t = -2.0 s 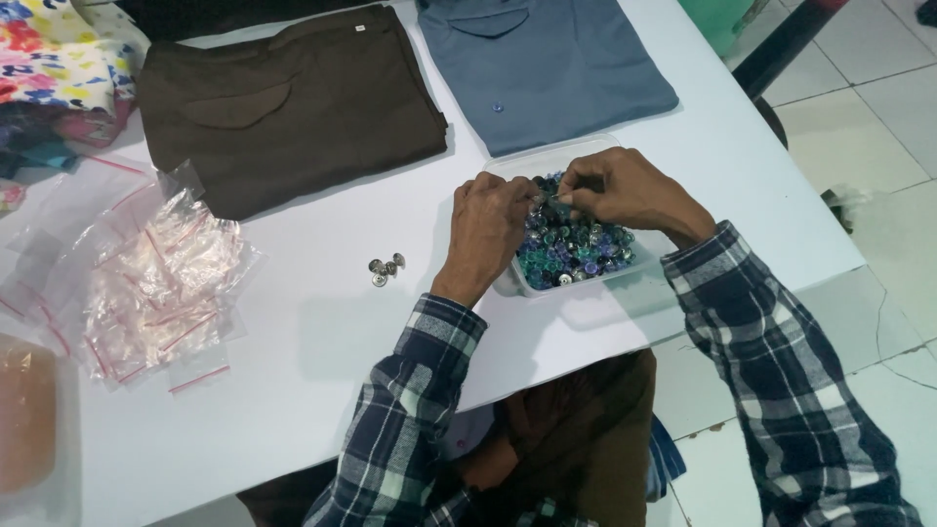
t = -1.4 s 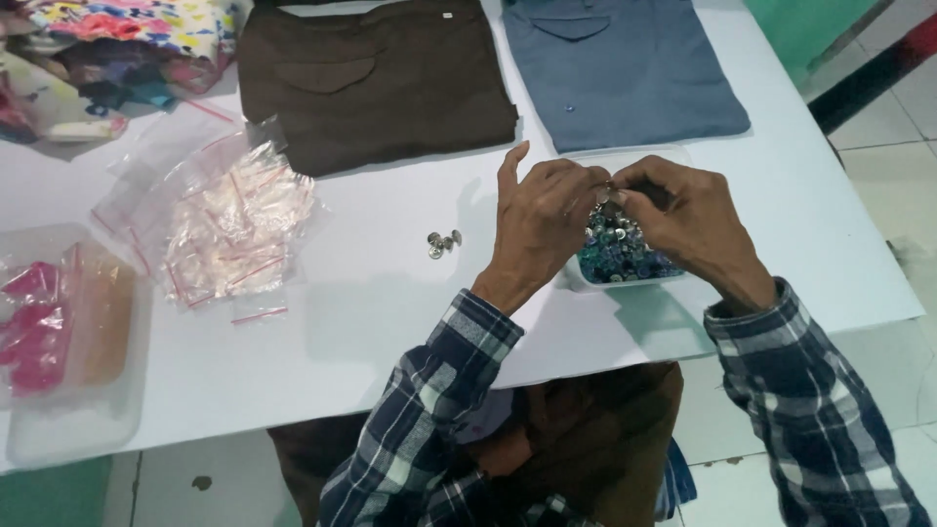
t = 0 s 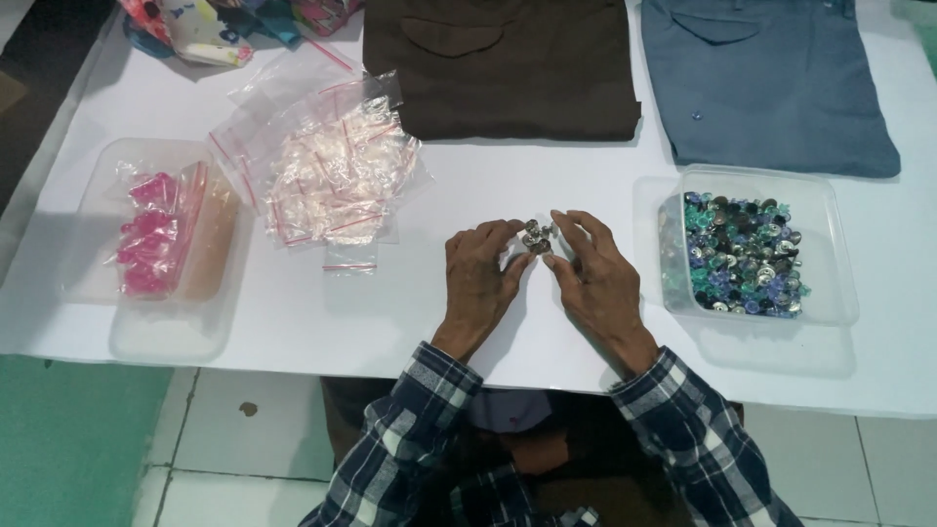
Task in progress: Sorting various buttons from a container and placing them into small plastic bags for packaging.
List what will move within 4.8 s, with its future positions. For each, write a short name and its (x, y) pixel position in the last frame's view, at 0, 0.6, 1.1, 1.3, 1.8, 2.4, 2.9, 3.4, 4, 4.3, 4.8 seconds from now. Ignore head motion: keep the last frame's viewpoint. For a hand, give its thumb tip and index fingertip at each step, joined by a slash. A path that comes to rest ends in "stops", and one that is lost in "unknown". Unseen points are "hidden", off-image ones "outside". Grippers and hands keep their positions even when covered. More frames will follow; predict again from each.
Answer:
left hand: (527, 254)/(522, 228) (531, 254)/(524, 225) (529, 254)/(522, 226) (528, 256)/(522, 228) (529, 257)/(523, 230) (529, 257)/(522, 232) (537, 266)/(526, 230) (558, 259)/(553, 237) (729, 240)/(733, 234) (724, 234)/(744, 224) (720, 226)/(735, 217)
right hand: (548, 255)/(554, 215) (551, 251)/(552, 221) (543, 252)/(546, 205) (542, 252)/(539, 223) (541, 256)/(552, 218) (543, 253)/(548, 223) (555, 265)/(561, 235) (591, 278)/(584, 268) (772, 254)/(777, 251) (786, 255)/(773, 250) (803, 250)/(791, 239)

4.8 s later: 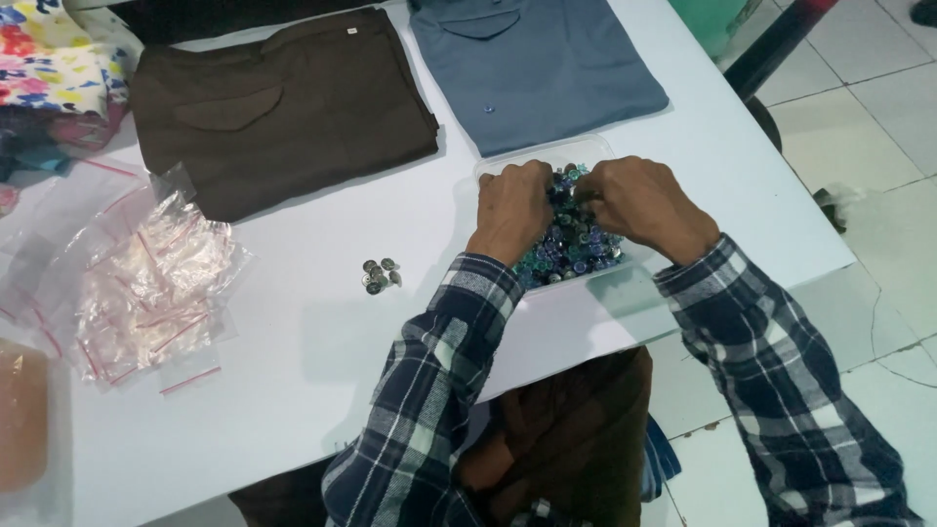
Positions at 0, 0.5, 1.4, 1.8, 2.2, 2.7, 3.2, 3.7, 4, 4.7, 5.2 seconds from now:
silver metal button: hidden hidden hidden hidden (580, 188) (577, 167) (562, 179) (399, 280) (373, 295) hidden hidden
left hand: (533, 202)/(544, 189) (543, 185)/(550, 191) (552, 198)/(563, 192) (546, 185)/(572, 174) (551, 195)/(564, 175) (558, 188)/(571, 171) (550, 182)/(565, 165) (372, 290)/(371, 286) (369, 309)/(368, 300) (355, 310)/(352, 299) (177, 380)/(97, 350)
right hand: (595, 203)/(586, 195) (600, 198)/(591, 184) (583, 192)/(568, 180) (594, 208)/(591, 193) (589, 190)/(576, 179) (577, 170)/(568, 179) (563, 180)/(555, 174) (406, 281)/(398, 272) (380, 296)/(376, 287) (375, 295)/(376, 291) (183, 362)/(135, 345)

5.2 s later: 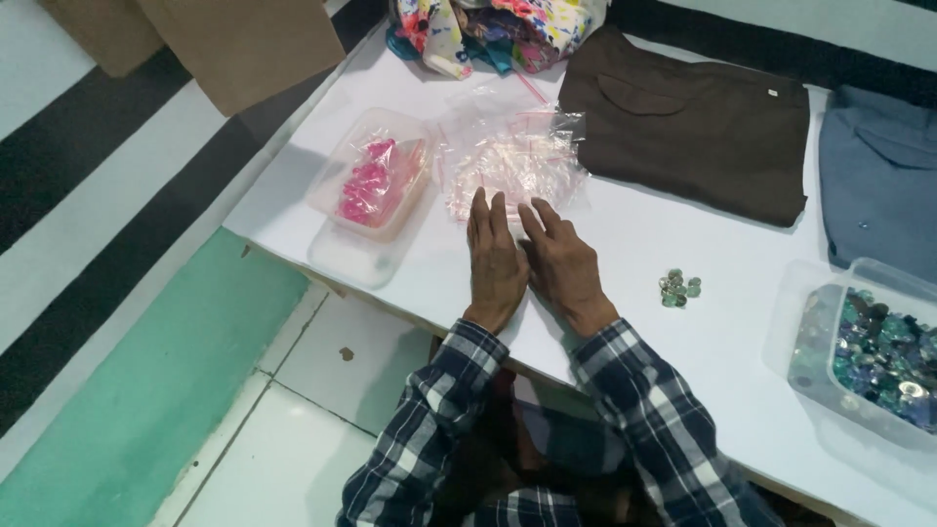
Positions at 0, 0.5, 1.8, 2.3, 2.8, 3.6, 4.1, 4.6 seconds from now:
small clear zip bag: hidden (524, 210) (587, 191) (653, 232) (658, 251) (684, 276) (701, 276) (689, 291)
left hand: (511, 247)/(503, 194) (516, 237)/(501, 193) (556, 210)/(554, 204) (619, 245)/(618, 239) (616, 243)/(620, 239) (694, 286)/(695, 287) (690, 281)/(704, 267) (663, 286)/(691, 288)
right hand: (527, 239)/(521, 207) (539, 216)/(531, 208) (613, 197)/(605, 190) (694, 243)/(684, 236) (700, 260)/(688, 253) (730, 277)/(721, 263) (715, 281)/(719, 243) (720, 306)/(695, 296)

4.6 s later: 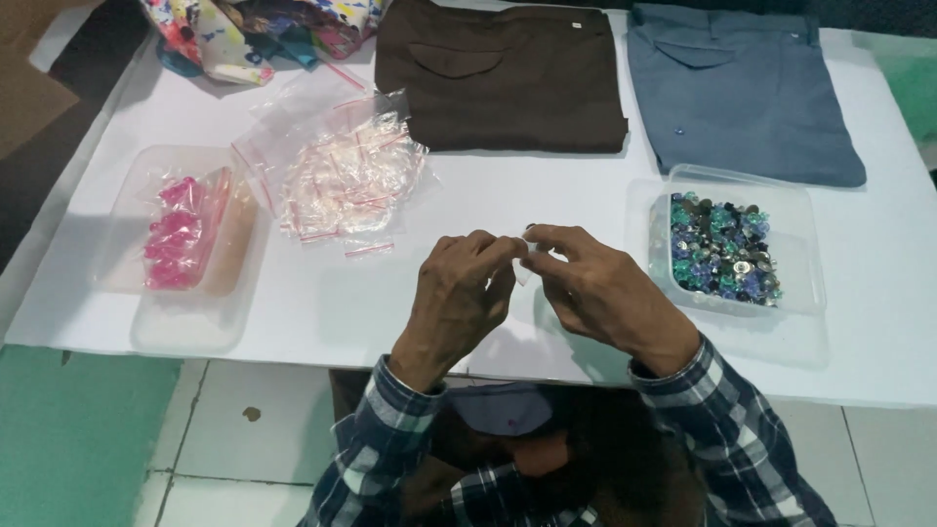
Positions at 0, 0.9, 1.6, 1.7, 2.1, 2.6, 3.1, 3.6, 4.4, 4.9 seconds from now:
small clear zip bag: (523, 263) (523, 277) (518, 245) (509, 243) (511, 252) (507, 252) (514, 249) (511, 255) (496, 252) (501, 251)
silver metal button: (550, 236) (550, 236) (550, 236) (550, 236) (550, 240) (551, 246) (522, 238) (523, 235) hidden hidden
silver metal button: hidden hidden hidden hidden hidden hidden hidden hidden (551, 249) (511, 235)
left hand: (500, 265)/(522, 260) (522, 306)/(530, 289) (499, 262)/(495, 269) (490, 254)/(490, 259) (491, 265)/(496, 264) (492, 256)/(496, 250) (505, 254)/(506, 242) (506, 253)/(508, 241) (493, 249)/(498, 234) (501, 247)/(504, 229)
right hand: (552, 269)/(527, 267) (549, 291)/(532, 276) (510, 292)/(521, 266) (513, 290)/(518, 264) (542, 258)/(531, 241) (556, 251)/(547, 243) (535, 251)/(522, 232) (534, 242)/(522, 217) (558, 253)/(553, 240) (521, 244)/(514, 226)

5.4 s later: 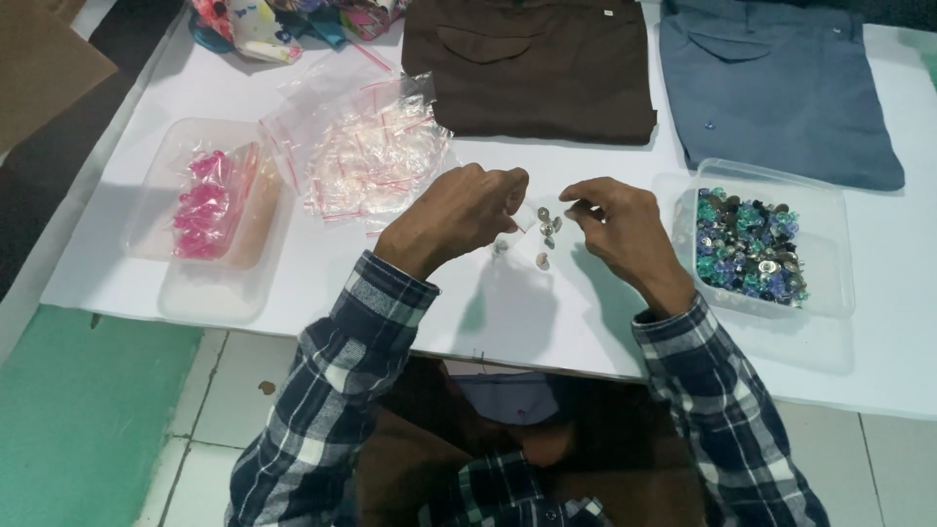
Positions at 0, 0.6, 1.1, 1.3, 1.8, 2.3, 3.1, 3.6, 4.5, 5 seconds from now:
silver metal button: (543, 261) (543, 261) (543, 261) (543, 261) (543, 261) (543, 261) (542, 266) (555, 216) hidden hidden
left hand: (509, 225)/(515, 206) (509, 226)/(517, 207) (514, 225)/(520, 202) (506, 223)/(513, 203) (511, 222)/(519, 197) (512, 224)/(520, 201) (505, 221)/(509, 204) (514, 226)/(517, 212) (529, 228)/(530, 193) (532, 219)/(529, 207)
right hand: (577, 213)/(562, 192) (574, 232)/(557, 217) (538, 217)/(532, 194) (564, 213)/(557, 194) (555, 241)/(551, 229) (568, 226)/(564, 210) (548, 254)/(547, 235) (565, 220)/(558, 204) (557, 218)/(552, 205) (548, 211)/(546, 190)

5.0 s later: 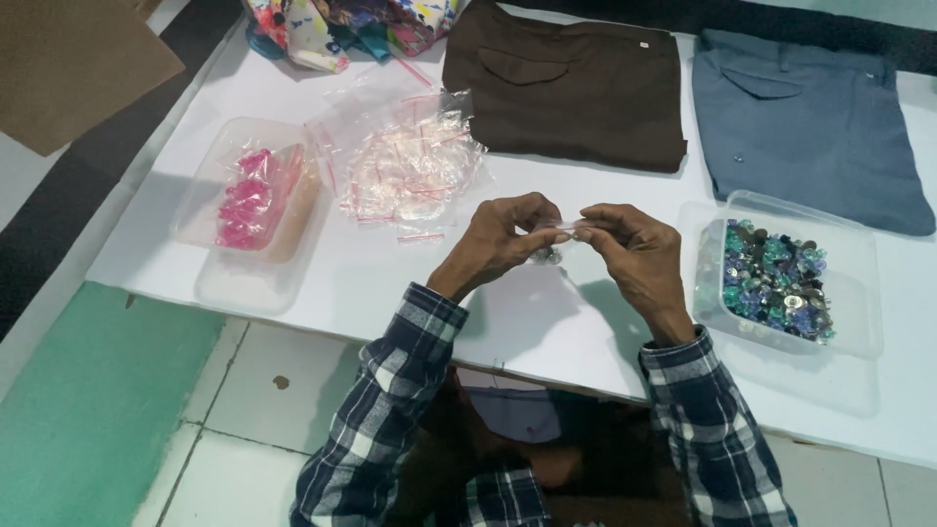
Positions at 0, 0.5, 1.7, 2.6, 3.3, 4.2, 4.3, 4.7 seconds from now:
small clear zip bag: (553, 242) (529, 244) (327, 186) (269, 161) (279, 166) (310, 164) stops
left hand: (564, 238)/(562, 226) (541, 231)/(544, 224) (302, 162)/(305, 153) (248, 181)/(251, 156) (275, 198)/(269, 160) (706, 263)/(717, 250) (741, 280)/(755, 275) (739, 276)/(763, 277)
right hand: (580, 231)/(580, 210) (561, 231)/(551, 217) (335, 193)/(339, 155) (278, 172)/(276, 168) (274, 182)/(289, 176) (778, 252)/(767, 240) (817, 272)/(795, 259) (803, 292)/(786, 265)

